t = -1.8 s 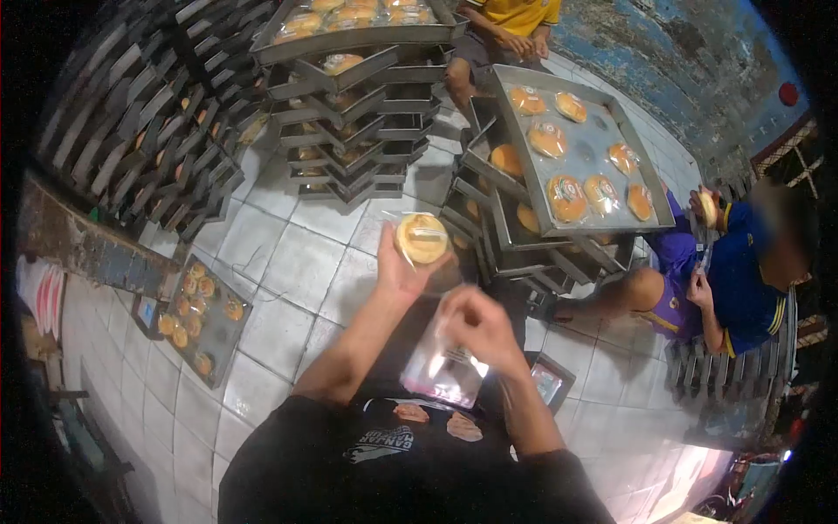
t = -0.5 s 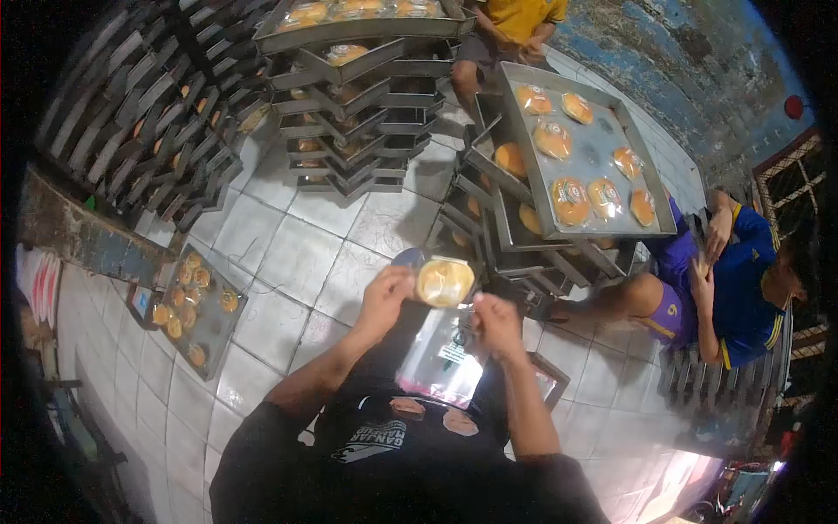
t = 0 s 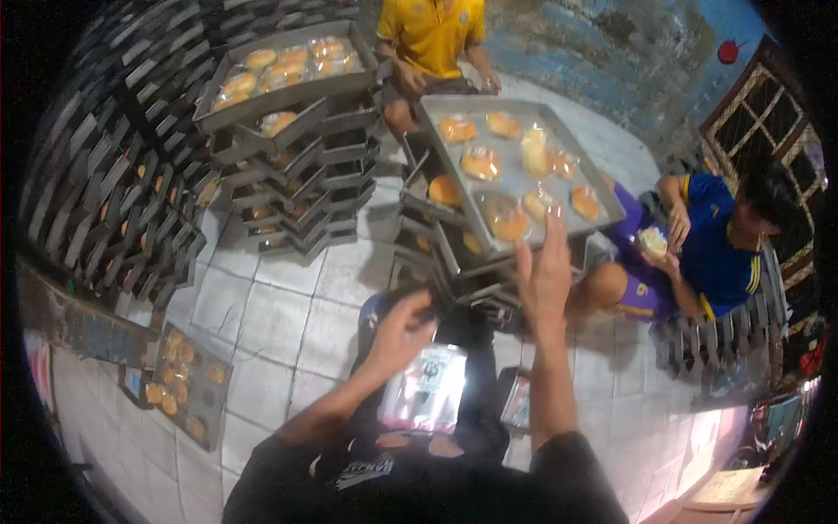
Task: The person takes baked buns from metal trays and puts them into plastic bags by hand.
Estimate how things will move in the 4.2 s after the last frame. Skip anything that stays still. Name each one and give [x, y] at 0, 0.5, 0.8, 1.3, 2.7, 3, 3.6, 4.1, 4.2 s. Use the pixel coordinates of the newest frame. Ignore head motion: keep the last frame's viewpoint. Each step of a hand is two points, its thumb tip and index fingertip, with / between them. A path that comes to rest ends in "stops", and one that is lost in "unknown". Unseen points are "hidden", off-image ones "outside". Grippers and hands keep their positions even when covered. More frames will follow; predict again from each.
bun in clear plastic bag: [534, 149] [488, 111] [488, 111] [488, 111] [488, 111] [488, 111] hidden hidden hidden
round golden bun: hidden [561, 239] [561, 239] [537, 229] [395, 301] [400, 282] [369, 284] [395, 307] [405, 322]
clear printed plastic bag: hidden [434, 365] [393, 272] [418, 295] [393, 288] [400, 276] [371, 283] [397, 306] [408, 321]
left hand: [429, 330]/[426, 301] [428, 383]/[437, 370] [403, 310]/[410, 319] [410, 323]/[416, 327] [391, 291]/[410, 284] [373, 272]/[409, 266] [342, 277]/[371, 266] [365, 291]/[393, 286] [379, 296]/[406, 294]
right hand: [521, 251]/[538, 229] [478, 386]/[479, 374] [547, 303]/[546, 293] [530, 233]/[536, 224] [413, 328]/[404, 299] [406, 332]/[406, 322] [407, 405]/[416, 397] [424, 345]/[431, 330] [424, 335]/[429, 319]

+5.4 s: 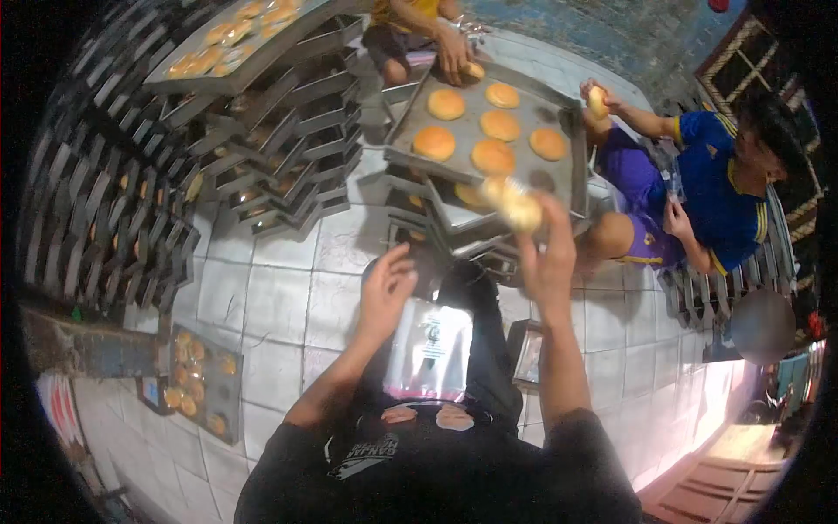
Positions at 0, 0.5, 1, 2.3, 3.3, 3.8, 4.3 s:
round golden bun: [513, 204] [552, 183] stops
round golden bun: [494, 157] [494, 157] [484, 159] [379, 269] [358, 248] [405, 291] [416, 296]
clear printed plastic bag: [513, 204] [552, 183] stops
clear printed plastic bag: hidden [437, 330] [413, 267] [384, 256] [363, 246] [410, 289] [418, 284]
left hand: [415, 286]/[411, 260] [421, 337]/[428, 324] [384, 292]/[394, 291] [371, 258]/[376, 239] [318, 246]/[353, 231] [352, 269]/[385, 261] [373, 255]/[384, 260]
right hand: [522, 234]/[541, 204] [465, 325]/[457, 312] [474, 154]/[493, 146] [397, 293]/[384, 266] [392, 377]/[393, 366] [408, 324]/[410, 310] [422, 254]/[428, 259]

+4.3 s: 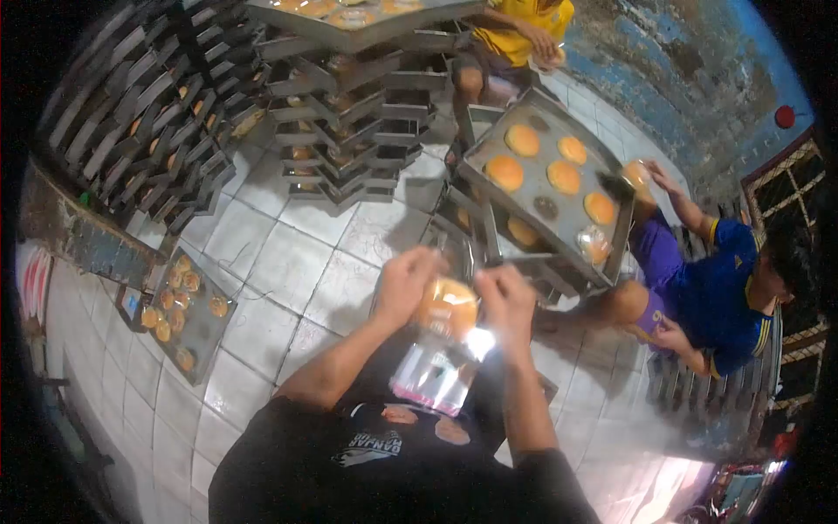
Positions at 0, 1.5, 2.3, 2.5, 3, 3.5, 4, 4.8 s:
round golden bun: [446, 307] [546, 203] stops
round golden bun: [504, 172] [504, 172] [504, 172] [504, 172] [500, 169] [480, 269] [441, 245] [443, 287]
clear printed plastic bag: [448, 296] [546, 203] stops
clear printed plastic bag: hidden hidden [460, 352] [470, 309] [376, 256] [451, 234] [439, 242] [443, 287]
left hand: [431, 255]/[438, 263] [440, 343]/[454, 329] [445, 345]/[458, 330] [442, 316]/[445, 326] [359, 265]/[367, 266] [451, 227]/[462, 234] [434, 258]/[447, 254] [413, 254]/[442, 259]
right hand: [483, 271]/[484, 277] [509, 332]/[521, 309] [483, 350]/[482, 334] [529, 221]/[525, 220] [496, 170]/[509, 163] [475, 292]/[484, 270] [445, 289]/[445, 257] [451, 318]/[461, 298]

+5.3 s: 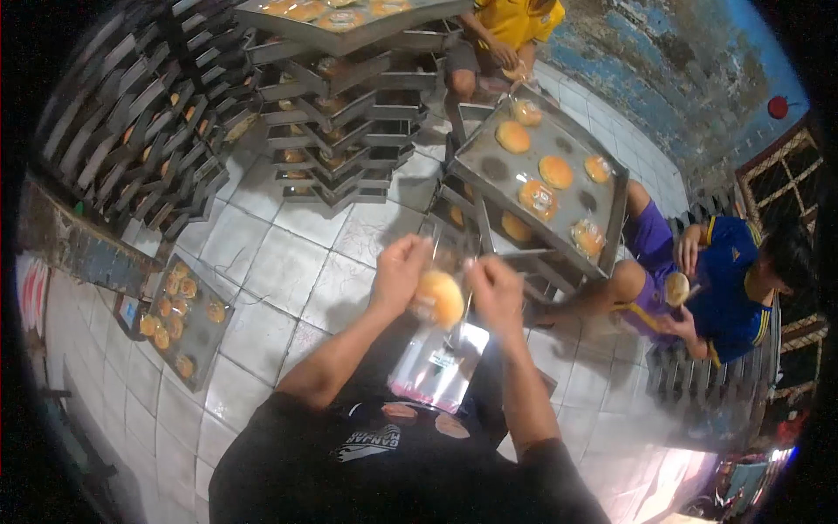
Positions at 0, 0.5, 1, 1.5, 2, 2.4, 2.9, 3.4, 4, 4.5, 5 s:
round golden bun: [437, 299] [455, 270] [487, 163] stops
round golden bun: [513, 136] [513, 136] [513, 136] [513, 136] [506, 129] [477, 227] [424, 275] [437, 238] [429, 293] [442, 300] [452, 283]
clear printed plastic bag: [443, 286] [454, 270] [487, 163] stops
clear printed plastic bag: hidden hidden [436, 337] [432, 270] [406, 268] [375, 225] [399, 236] [433, 234] [428, 292] [444, 288] [452, 284]
left hand: [424, 241]/[432, 251] [419, 260]/[428, 255] [430, 340]/[450, 322] [429, 280]/[436, 288] [425, 275]/[429, 283] [391, 228]/[400, 234] [425, 248]/[449, 250] [418, 231]/[446, 227] [413, 260]/[435, 266] [424, 245]/[432, 253] [415, 288]/[422, 289]
right hand: [473, 262]/[477, 268] [478, 290]/[476, 297] [471, 329]/[477, 308] [558, 173]/[561, 170] [507, 131]/[525, 130] [488, 250]/[504, 213] [439, 310]/[444, 282] [451, 283]/[448, 264] [447, 311]/[457, 290] [480, 256]/[480, 269] [463, 308]/[469, 297]

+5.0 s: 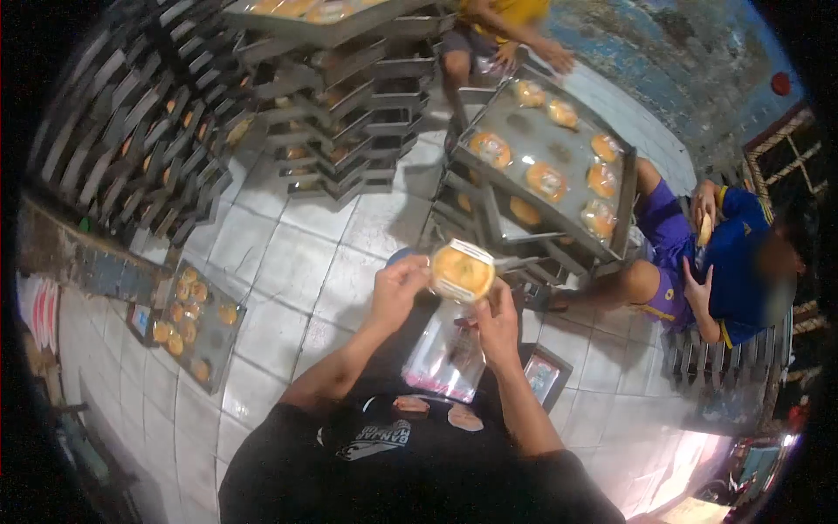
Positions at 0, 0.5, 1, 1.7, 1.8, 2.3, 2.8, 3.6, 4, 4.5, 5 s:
round golden bun: [462, 271] [514, 83] [514, 83] [514, 83] [514, 83] [514, 83] [514, 83] [514, 83] [514, 83] [514, 83] hidden
round golden bun: hidden [531, 207] [531, 207] [515, 207] [526, 200] [481, 274] [445, 243] [437, 243] [437, 290] [452, 269] [484, 268]
clear printed plastic bag: [462, 271] [514, 83] [514, 83] [514, 83] [514, 83] [514, 83] [514, 83] [514, 83] [514, 83] [514, 83] hidden
clear printed plastic bag: hidden [453, 347] [474, 249] [448, 237] [441, 228] [466, 239] [444, 238] [437, 246] [437, 287] [451, 258] [484, 268]
left hand: [424, 279]/[431, 279] [441, 332]/[452, 321] [456, 276]/[463, 268] [432, 255]/[445, 261] [424, 245]/[434, 249] [466, 249]/[486, 255] [448, 238]/[454, 226] [404, 226]/[439, 223] [411, 249]/[432, 245] [413, 239]/[416, 245] [448, 264]/[451, 252]
right hand: [474, 297]/[479, 285] [492, 279]/[507, 239] [549, 310]/[558, 296] [510, 216]/[526, 201] [515, 214]/[534, 194] [487, 295]/[492, 273] [459, 280]/[455, 254] [431, 333]/[440, 331] [459, 304]/[467, 289] [494, 245]/[491, 264] [494, 288]/[513, 264]

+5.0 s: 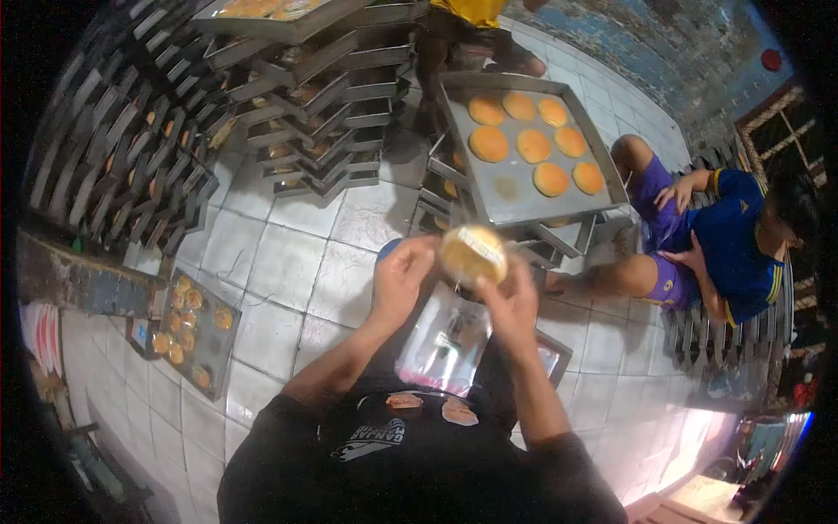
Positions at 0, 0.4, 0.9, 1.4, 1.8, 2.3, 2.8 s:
round golden bun: [473, 257] [503, 191] stops
round golden bun: [488, 143] [488, 143] [488, 143] [482, 143] [504, 163] [451, 263] [425, 224]
clear printed plastic bag: [473, 257] [503, 191] stops
clear printed plastic bag: hidden [441, 342] [418, 219] [428, 237] [398, 220] [437, 232] [427, 221]
left hand: [430, 256]/[433, 244] [431, 327]/[445, 316] [413, 245]/[422, 251] [418, 261]/[427, 261] [391, 229]/[398, 230] [437, 237]/[460, 242] [416, 225]/[429, 214]
right hand: [481, 279]/[499, 252] [475, 319]/[479, 290] [529, 256]/[539, 246] [478, 133]/[494, 126] [499, 172]/[511, 154] [456, 286]/[457, 259] [432, 266]/[429, 238]

